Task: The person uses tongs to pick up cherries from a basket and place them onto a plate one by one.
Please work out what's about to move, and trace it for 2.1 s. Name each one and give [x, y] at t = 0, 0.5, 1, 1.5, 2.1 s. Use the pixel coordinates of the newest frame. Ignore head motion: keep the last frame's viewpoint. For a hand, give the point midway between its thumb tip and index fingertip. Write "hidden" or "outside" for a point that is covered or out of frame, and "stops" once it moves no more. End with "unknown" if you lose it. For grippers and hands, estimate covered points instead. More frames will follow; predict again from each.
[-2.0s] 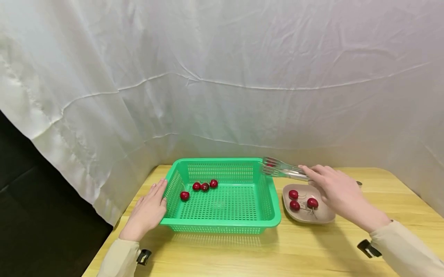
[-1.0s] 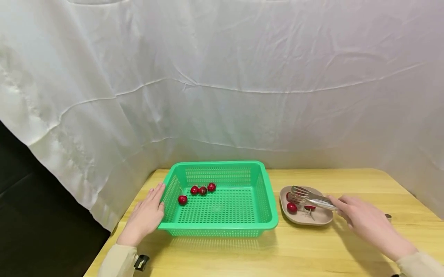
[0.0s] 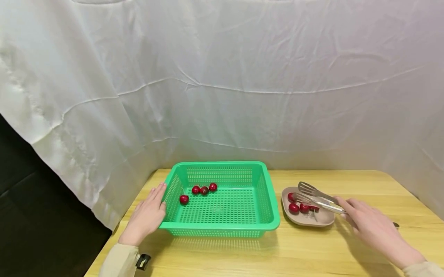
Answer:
metal tongs: [334, 204] [321, 195] [302, 179] [276, 170] hidden
right hand: [338, 206] [327, 198] [305, 181] [279, 170] unknown

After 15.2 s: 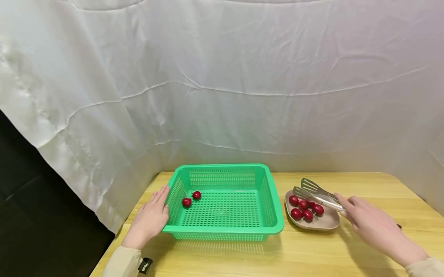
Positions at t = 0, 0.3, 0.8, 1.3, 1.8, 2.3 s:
metal tongs: [336, 202] [331, 201] [319, 194] [302, 181] [269, 173] hidden
right hand: [338, 205] [334, 203] [322, 197] [305, 184] [271, 174] unknown

